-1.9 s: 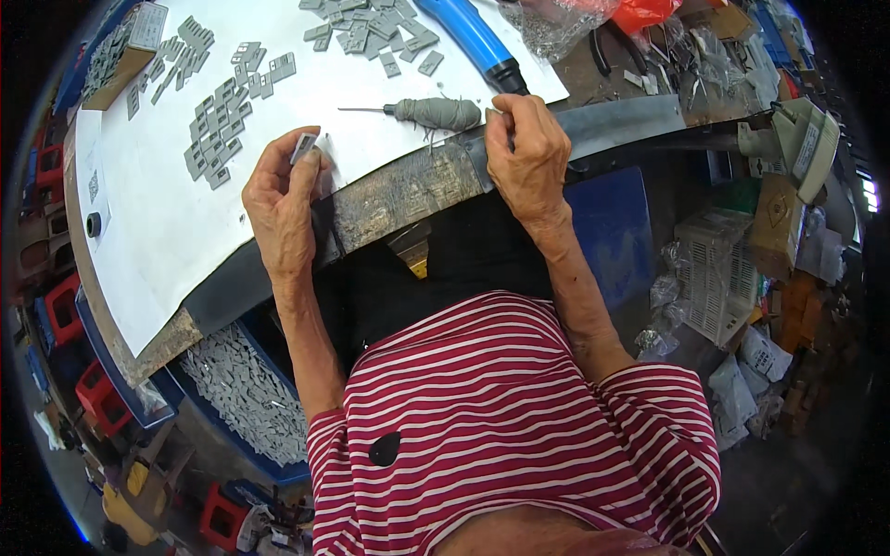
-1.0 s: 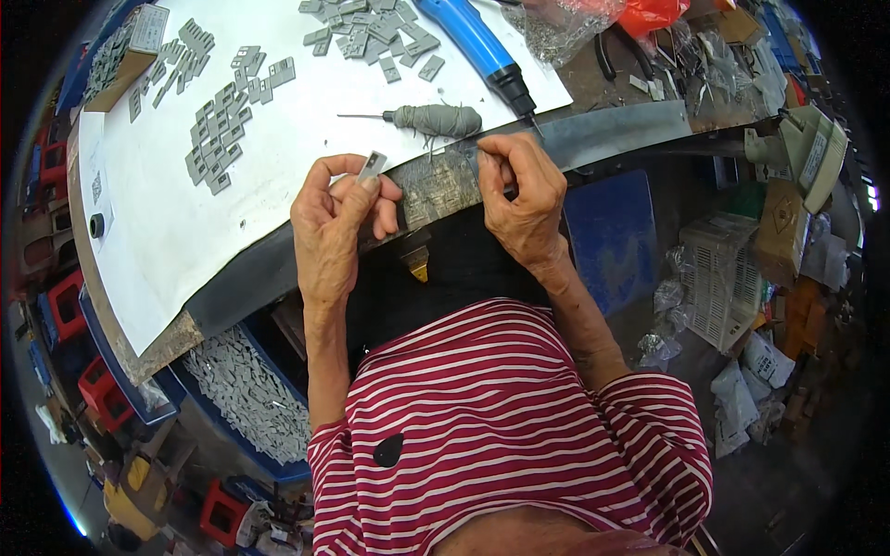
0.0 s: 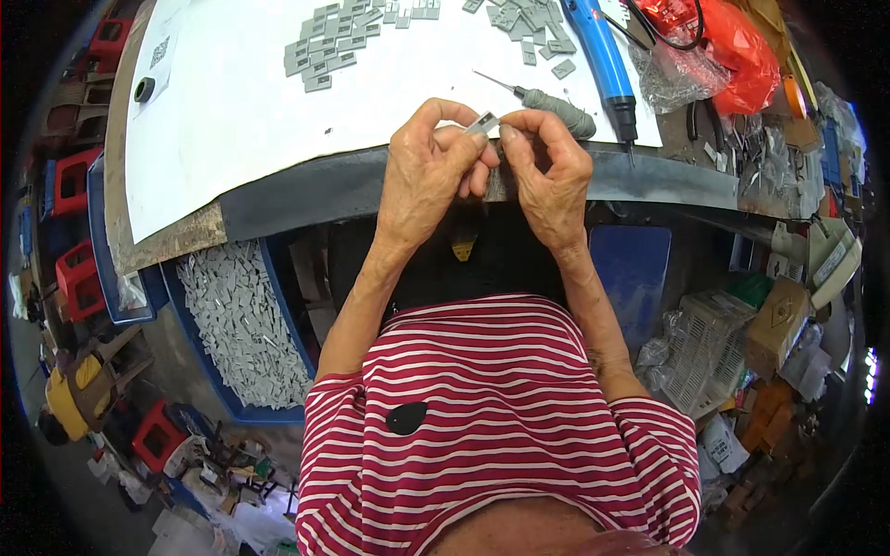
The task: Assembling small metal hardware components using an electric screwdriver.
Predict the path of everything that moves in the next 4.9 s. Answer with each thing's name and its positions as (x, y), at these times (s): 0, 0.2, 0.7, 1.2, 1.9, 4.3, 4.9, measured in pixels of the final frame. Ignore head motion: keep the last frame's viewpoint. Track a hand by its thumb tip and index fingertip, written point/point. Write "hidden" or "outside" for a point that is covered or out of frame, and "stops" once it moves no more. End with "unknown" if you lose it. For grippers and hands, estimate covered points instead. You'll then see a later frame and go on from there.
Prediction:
small gray slotted plate: (481, 125) (471, 115) (481, 103) (434, 97) (405, 96) (685, 178) (713, 154)
left hand: (481, 134)/(480, 127) (478, 128)/(475, 119) (463, 115)/(468, 98) (422, 101)/(425, 93) (390, 99)/(395, 86) (449, 261)/(459, 249) (415, 269)/(425, 246)
right hand: (505, 132)/(506, 123) (507, 120)/(496, 112) (517, 97)/(465, 82) (505, 120)/(474, 93) (462, 98)/(435, 57) (688, 182)/(685, 179) (726, 168)/(726, 157)

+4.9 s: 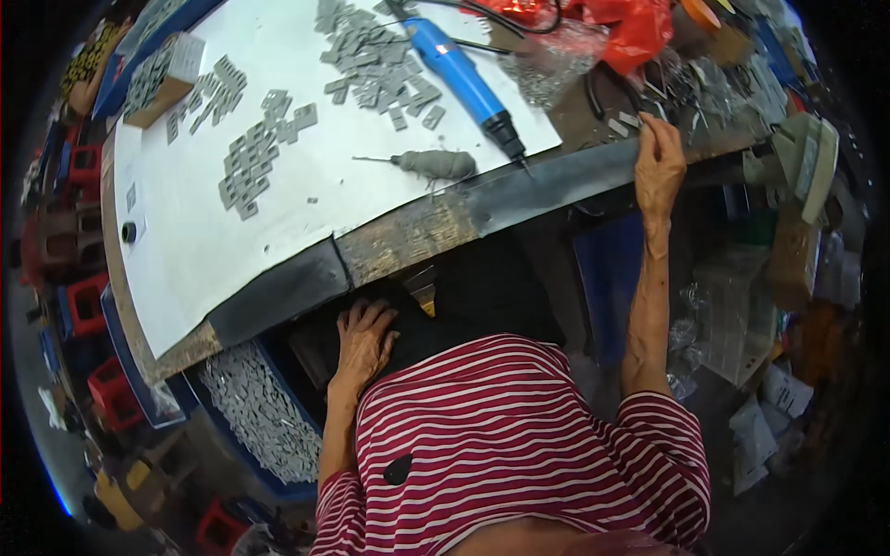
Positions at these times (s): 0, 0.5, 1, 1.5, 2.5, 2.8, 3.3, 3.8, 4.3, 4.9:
small gray slotted plate: (434, 117) (434, 117) (434, 117) (434, 117) hidden hidden (379, 135) (346, 242) (341, 254) (343, 258)
left hand: (391, 335)/(393, 313) (382, 349)/(396, 332) (392, 318)/(373, 292) (369, 320)/(340, 299) (367, 336)/(343, 306) (366, 348)/(350, 320) (360, 324)/(351, 287) (354, 255)/(347, 229) (342, 256)/(347, 228) (346, 263)/(357, 231)
right hand: (649, 127)/(645, 115) (598, 221)/(597, 206) (523, 275)/(518, 245) (483, 150)/(473, 136) (467, 117)/(459, 102) (465, 117)/(456, 103) (404, 136)/(402, 127) (376, 239)/(366, 234) (375, 257)/(358, 255) (367, 283)/(354, 273)

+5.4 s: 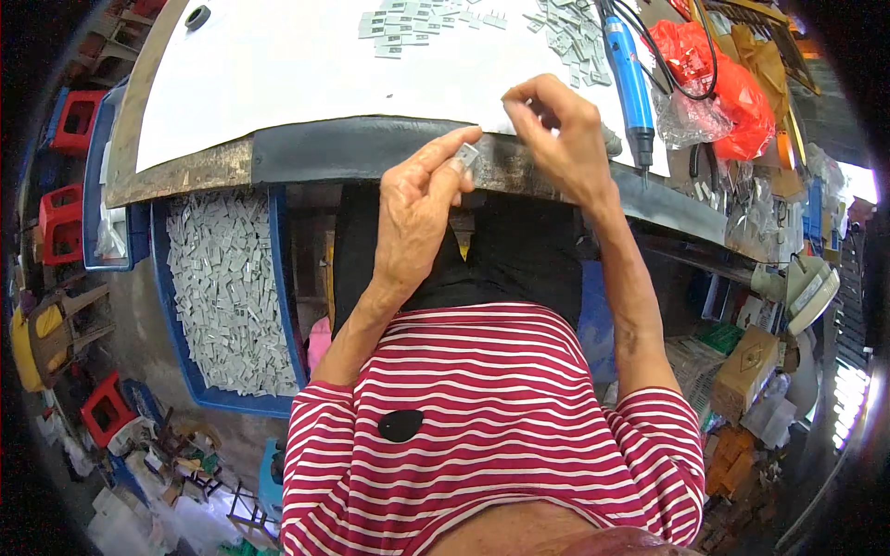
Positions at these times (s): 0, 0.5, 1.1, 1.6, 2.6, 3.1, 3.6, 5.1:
small gray slotted plate: (464, 157) (430, 158) (419, 158) (449, 154) (488, 174) (494, 176) (494, 173) (513, 213)
tiny shiny metal clip: hidden hidden hidden (506, 111) (535, 141) (537, 143) (525, 143) (520, 197)
left hand: (459, 162)/(478, 135) (419, 163)/(426, 144) (414, 169)/(424, 143) (442, 164)/(449, 143) (481, 181)/(488, 162) (486, 180)/(494, 165) (487, 181)/(498, 161) (514, 193)/(515, 206)
right hand: (517, 108)/(513, 102) (481, 82)/(487, 77) (478, 87)/(478, 77) (517, 109)/(511, 108) (541, 136)/(546, 136) (550, 132)/(549, 128) (536, 137)/(538, 134) (534, 203)/(547, 170)

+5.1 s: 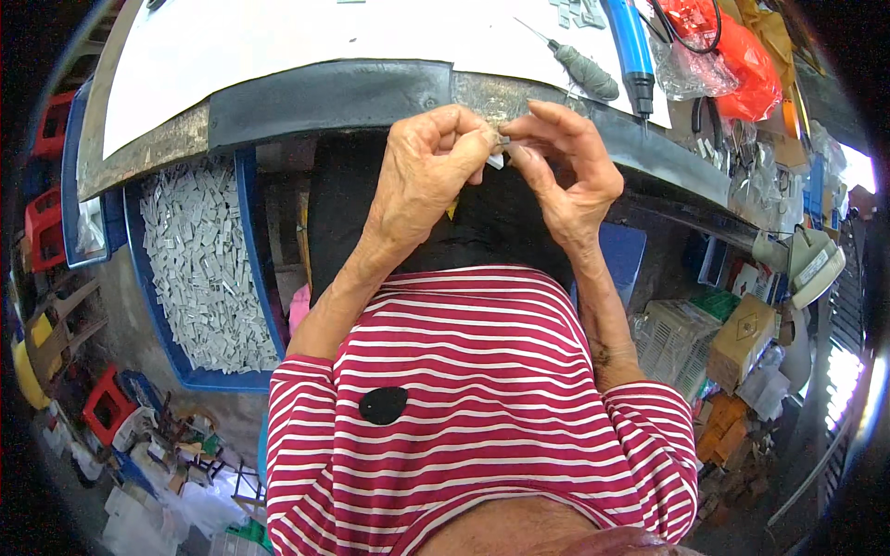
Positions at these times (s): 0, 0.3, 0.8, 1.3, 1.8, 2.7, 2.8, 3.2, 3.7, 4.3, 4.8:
small gray slotted plate: (494, 157) (492, 174) (493, 194) (497, 181) (500, 185) (503, 187) (503, 189) (500, 189) (506, 180) (460, 64) (404, 7)
tiny shiny metal clip: (502, 140) (504, 155) (506, 176) (504, 174) (507, 184) hidden hidden hidden hidden hidden hidden
left hand: (494, 134)/(495, 150) (489, 148)/(488, 164) (497, 168)/(492, 188) (495, 162)/(495, 176) (490, 173)/(498, 170) (494, 180)/(500, 178) (493, 181)/(501, 180) (493, 181)/(500, 180) (506, 190)/(506, 169) (443, 74)/(447, 51) (396, 14)/(396, 2)
right hand: (518, 146)/(532, 108) (525, 152)/(515, 143) (519, 165)/(508, 179) (515, 164)/(513, 180) (518, 174)/(518, 190) (515, 183)/(511, 192) (515, 183)/(508, 188) (511, 185)/(502, 185) (523, 173)/(516, 176) (478, 54)/(459, 65) (490, 33)/(470, 40)

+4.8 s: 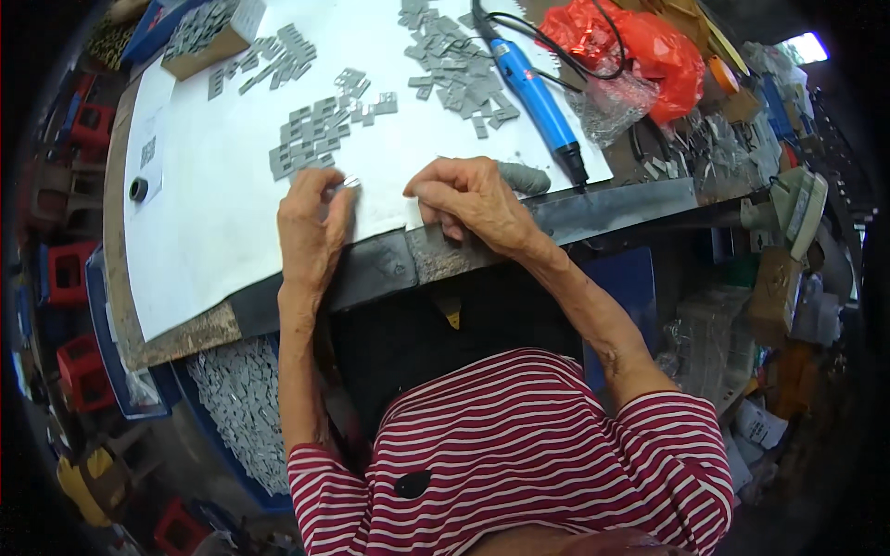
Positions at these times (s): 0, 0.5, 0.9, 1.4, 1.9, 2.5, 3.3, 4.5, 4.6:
clear plastic bag of screws: (612, 106) (612, 106) (603, 109) (655, 107) (540, 151) (484, 138) (480, 137) (469, 124) (470, 123)
left hand: (344, 192)/(339, 181) (335, 202)/(329, 190) (329, 204)/(327, 189) (343, 194)/(341, 165) (525, 245)/(528, 195) (477, 199)/(493, 182) (483, 196)/(490, 173) (464, 170)/(486, 159) (461, 168)/(485, 157)
right hand: (421, 189)/(409, 197) (600, 119)/(592, 116) (624, 105)/(627, 115) (687, 98)/(678, 90) (619, 76)/(581, 55) (527, 161)/(523, 107) (533, 126)/(522, 92) (513, 134)/(511, 127) (514, 136)/(512, 129)

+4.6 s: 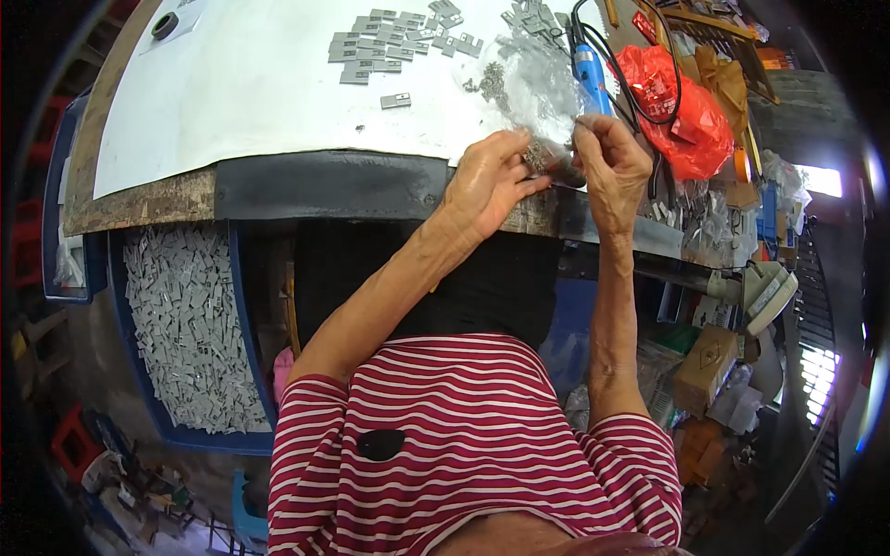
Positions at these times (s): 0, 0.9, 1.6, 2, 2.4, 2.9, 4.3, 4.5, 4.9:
clear plastic bag of screws: (535, 100) (556, 104) (562, 108) (565, 109) (565, 116) (558, 131) (583, 155) (603, 159) (662, 177)
left hand: (517, 133)/(538, 135) (508, 118)/(530, 123) (511, 118)/(527, 122) (507, 113)/(525, 119) (507, 114)/(527, 116) (506, 113)/(520, 111) (547, 111)/(554, 90) (569, 110)/(584, 98) (663, 121)/(674, 123)
right hand: (581, 128)/(579, 122) (606, 122)/(601, 110) (621, 140)/(619, 129) (624, 145)/(622, 132) (622, 165)/(620, 152) (597, 205)/(598, 193) (593, 219)/(591, 209) (597, 224)/(596, 214) (633, 232)/(650, 198)

